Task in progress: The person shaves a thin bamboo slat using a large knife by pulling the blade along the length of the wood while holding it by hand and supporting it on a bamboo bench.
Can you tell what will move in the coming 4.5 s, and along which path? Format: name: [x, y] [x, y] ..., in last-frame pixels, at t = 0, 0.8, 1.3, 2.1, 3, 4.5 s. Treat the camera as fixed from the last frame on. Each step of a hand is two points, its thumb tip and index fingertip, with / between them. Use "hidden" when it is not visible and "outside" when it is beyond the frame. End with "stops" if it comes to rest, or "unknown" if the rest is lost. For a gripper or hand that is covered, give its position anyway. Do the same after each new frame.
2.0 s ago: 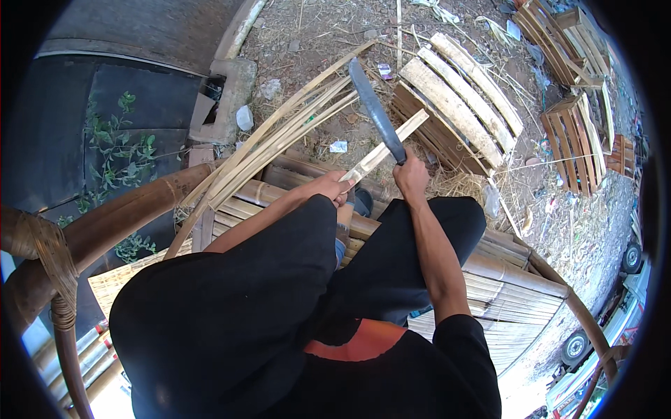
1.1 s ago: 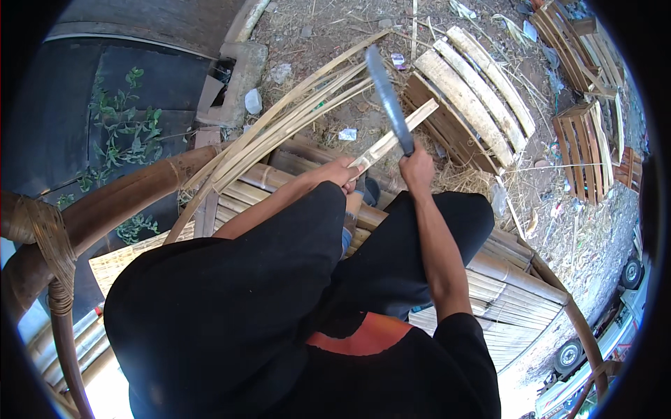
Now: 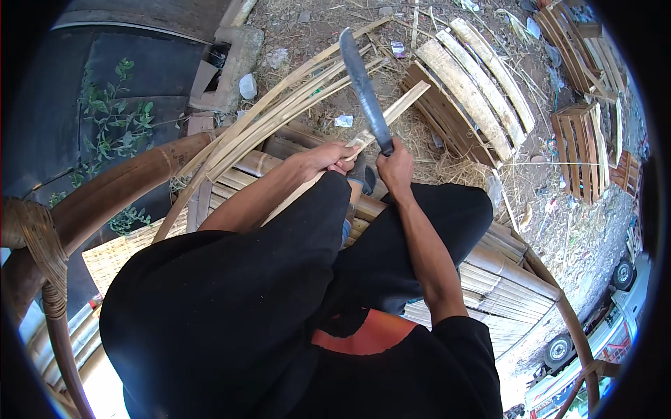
large machete knife: [368, 98] [366, 101] [383, 96] [412, 92] [380, 104] [368, 105]
long thin bamboo slat: [359, 144] [365, 145] [371, 142] [380, 140] [374, 144] [376, 147]
left hand: [359, 148]/[355, 154] [363, 154]/[363, 160] [367, 153]/[368, 158] [368, 160]/[368, 162] [366, 161]/[365, 157] [366, 162]/[357, 156]
right hand: [386, 154]/[390, 144] [394, 153]/[398, 142] [396, 149]/[400, 138] [422, 141]/[425, 132] [402, 156]/[404, 143] [402, 160]/[403, 148]

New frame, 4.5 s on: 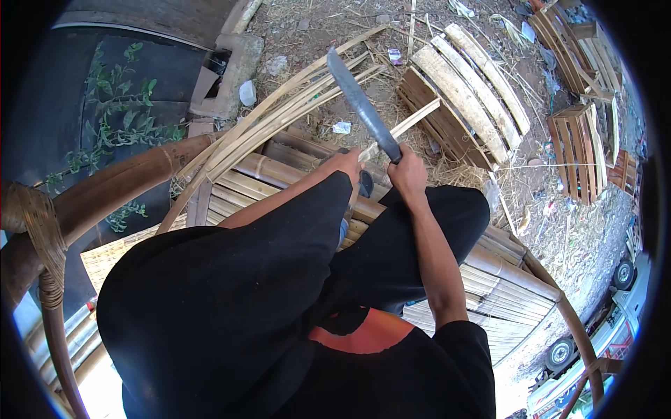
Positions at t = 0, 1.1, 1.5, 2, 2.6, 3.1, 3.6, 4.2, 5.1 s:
large machete knife: [366, 110] [433, 97] [424, 99] [427, 96] [409, 99] [390, 101] [381, 101] [408, 96] [430, 99]
long thin bamboo slat: [373, 150] [381, 143] [383, 142] [387, 144] [384, 146] [381, 147] [382, 147] [384, 149] [389, 144]
right hand: [399, 163]/[400, 152] [435, 143]/[441, 137] [436, 147]/[439, 139] [442, 142]/[446, 134] [427, 145]/[429, 135] [416, 149]/[416, 141] [411, 151]/[413, 140] [425, 140]/[428, 135] [434, 146]/[440, 140]

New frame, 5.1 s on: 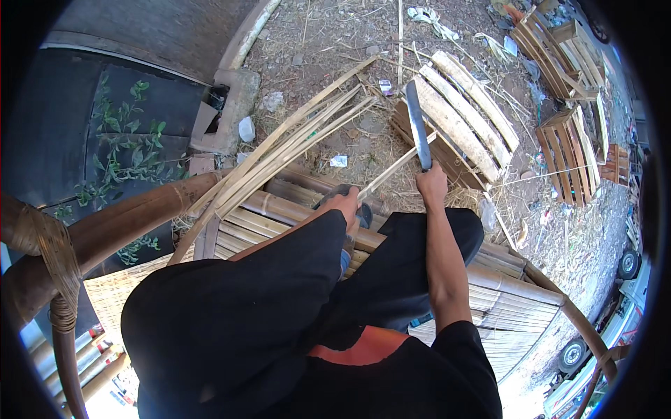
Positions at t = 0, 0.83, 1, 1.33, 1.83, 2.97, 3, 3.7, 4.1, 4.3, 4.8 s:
large machete knife: [418, 129] [356, 166] [359, 162] [338, 167] [367, 166] [352, 159] [344, 170] [349, 171] [379, 139] [336, 170] [331, 164]
long thin bamboo slat: [383, 177] [390, 168] [391, 168] [385, 174] [376, 181] [366, 181] [376, 174] [361, 182] [369, 176] stops
left hand: [358, 204]/[352, 199] [353, 205]/[349, 195] [354, 205]/[350, 195] [352, 206]/[349, 197] [352, 207]/[348, 197] [350, 202]/[342, 197] [349, 203]/[341, 198] [344, 202]/[335, 197] [348, 205]/[338, 193] [344, 204]/[333, 188] [345, 204]/[339, 191]
right hand: [425, 174]/[430, 167] [404, 204]/[401, 187] [406, 201]/[409, 186] [395, 205]/[401, 190] [414, 199]/[419, 191] [397, 197]/[403, 188] [389, 202]/[394, 192] [394, 195]/[401, 187] [406, 187]/[411, 180] [385, 195]/[388, 182] [380, 197]/[384, 188]

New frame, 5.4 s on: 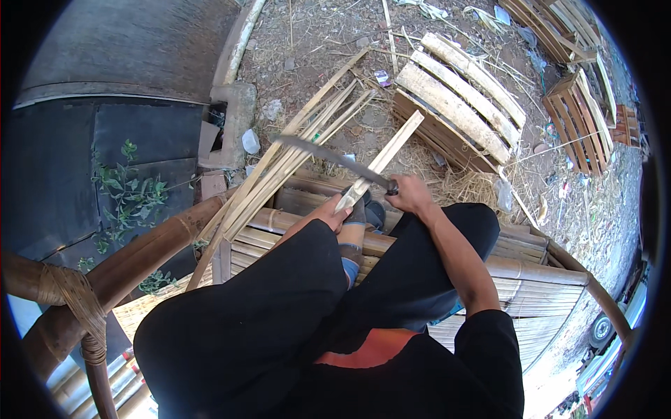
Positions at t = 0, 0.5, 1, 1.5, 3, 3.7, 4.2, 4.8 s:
large machete knife: [343, 161] [371, 139] [373, 139] [395, 133] [382, 144] [433, 143] [455, 157] [563, 143]
long thin bamboo slat: [372, 170] [364, 179] [360, 183] [360, 186] [359, 187] [371, 181] [390, 162] [437, 171]
left hand: [350, 210]/[349, 202] [348, 213]/[350, 204] [347, 214]/[350, 208] [341, 217]/[345, 210] [342, 225]/[345, 218] [348, 216]/[350, 216] [390, 177]/[381, 186] [376, 215]/[372, 217]
right hand: [391, 196]/[394, 188] [400, 187]/[406, 184] [403, 185]/[410, 182] [414, 178]/[419, 177] [415, 182]/[420, 177] [426, 174]/[431, 183] [412, 177]/[405, 182] [531, 131]/[525, 133]

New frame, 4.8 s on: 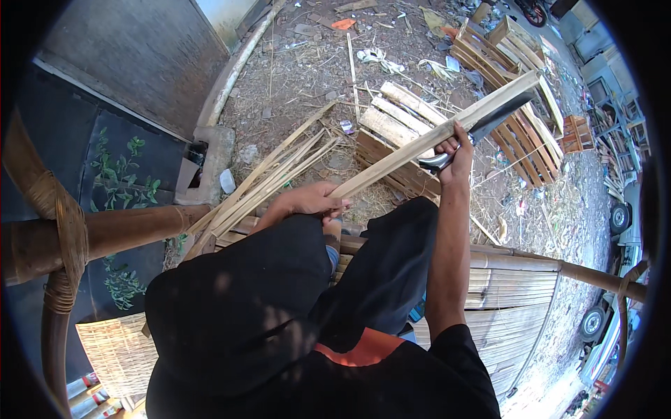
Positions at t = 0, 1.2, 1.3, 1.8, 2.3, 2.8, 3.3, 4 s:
large machete knife: [484, 125] [363, 104] [376, 96] [348, 112] [323, 138] [296, 155] [337, 132] [314, 158]
long thin bamboo slat: [393, 161] [334, 131] [331, 128] [316, 130] [280, 105] [290, 84] [321, 96] [314, 98]
left hand: [350, 201]/[347, 207] [337, 131]/[341, 148] [335, 124]/[342, 140] [336, 81]/[350, 94] [296, 30]/[305, 44] outside [358, 9]/[365, 24] outside/[348, 9]
right hand: [458, 123]/[455, 127] [362, 174]/[371, 170] [354, 162]/[358, 159] [309, 185]/[312, 168] [308, 210]/[303, 192] [297, 190]/[281, 192] [322, 168]/[308, 170] [299, 193]/[309, 204]

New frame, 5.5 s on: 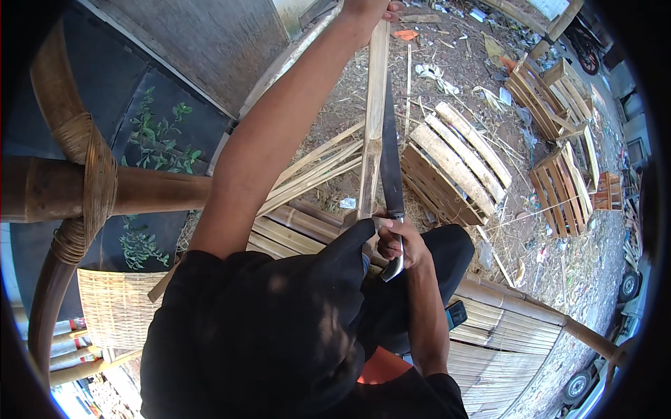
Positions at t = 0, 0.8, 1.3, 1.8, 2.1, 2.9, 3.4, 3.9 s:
large machete knife: [391, 173] [419, 164] [428, 133] [397, 133] [446, 132] [416, 190] [417, 196] [420, 199]
long thin bamboo slat: [376, 89] [379, 96] [380, 97] [377, 106] [384, 91] [365, 86] stops
left hand: outside outside outside/[397, 9] [390, 0]/[419, 30] outside/[378, 9] [400, 103]/[402, 117] [406, 104]/[410, 108] [416, 117]/[417, 115]
right hand: [387, 221]/[375, 213] [405, 200]/[383, 183] [397, 217]/[407, 222] [386, 227]/[395, 224] [409, 213]/[412, 210] [383, 219]/[385, 221] [387, 224]/[388, 227] [389, 223]/[390, 225]

